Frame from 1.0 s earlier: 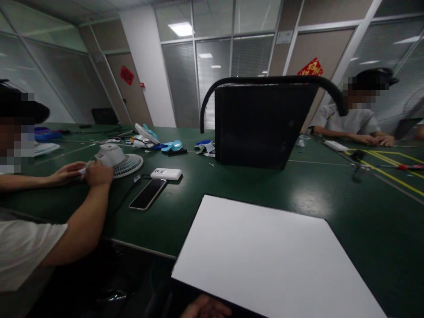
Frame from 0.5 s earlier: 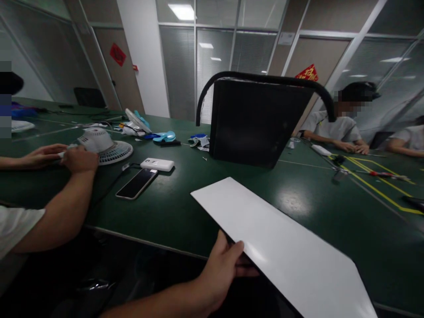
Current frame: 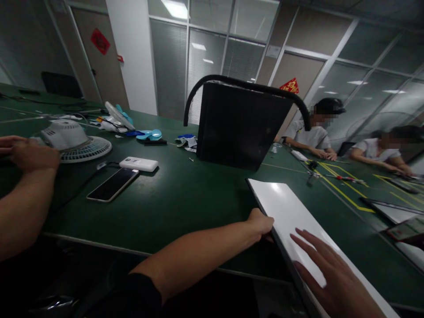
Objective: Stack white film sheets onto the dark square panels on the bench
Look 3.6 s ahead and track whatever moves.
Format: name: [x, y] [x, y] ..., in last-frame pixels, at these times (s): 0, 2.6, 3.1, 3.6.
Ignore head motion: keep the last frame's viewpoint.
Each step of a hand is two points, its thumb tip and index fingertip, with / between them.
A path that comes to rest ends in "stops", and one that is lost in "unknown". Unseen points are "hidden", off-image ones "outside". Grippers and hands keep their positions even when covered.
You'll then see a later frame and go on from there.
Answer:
dark flat screen panel: [282, 252] [221, 201] stops
translucent film sheet: [311, 238] hidden hidden [282, 195]
left hand: [277, 218]/[273, 218] [173, 226]/[176, 202] [177, 217]/[174, 192] [155, 193]/[150, 181]

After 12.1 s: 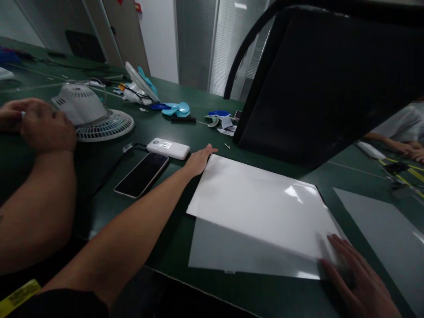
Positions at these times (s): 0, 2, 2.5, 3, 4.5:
translucent film sheet: [262, 230] [264, 209] [264, 209] hidden hidden
translucent film sheet: [391, 243] [391, 243] [304, 224] [255, 213] [261, 204]
left hand: [211, 148]/[217, 152] [210, 162]/[216, 155] [214, 160]/[216, 155] unknown

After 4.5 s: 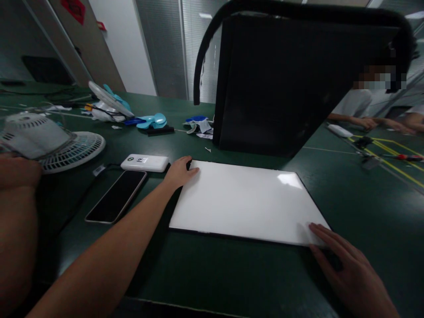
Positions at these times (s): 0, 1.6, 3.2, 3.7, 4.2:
dark flat screen panel: [242, 238] hidden [345, 231] [339, 197] hidden
translucent film sheet: [246, 201] [271, 236] [373, 234] outside outside
left hand: [196, 169]/[194, 159] [215, 183]/[219, 185] [384, 255]/[374, 247] [393, 230]/[372, 224] unknown
right hand: [314, 252]/[311, 229] outside/[349, 317] outside [403, 266]/[378, 231] [394, 240]/[378, 223]

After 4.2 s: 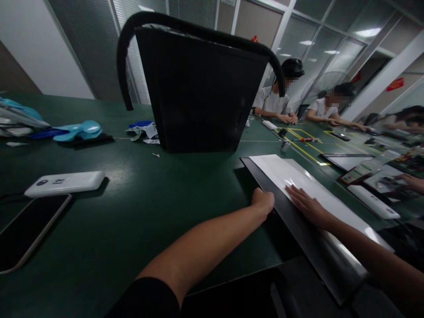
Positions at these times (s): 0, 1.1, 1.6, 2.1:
translucent film sheet: [315, 196] hidden [313, 212] [314, 191]

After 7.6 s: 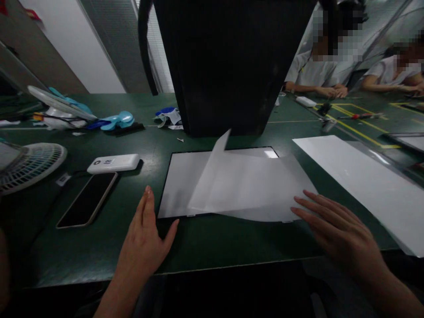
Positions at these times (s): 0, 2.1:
left hand: [175, 218]/[152, 190] [181, 219]/[181, 202]
right hand: [312, 226]/[294, 212] [324, 233]/[311, 225]

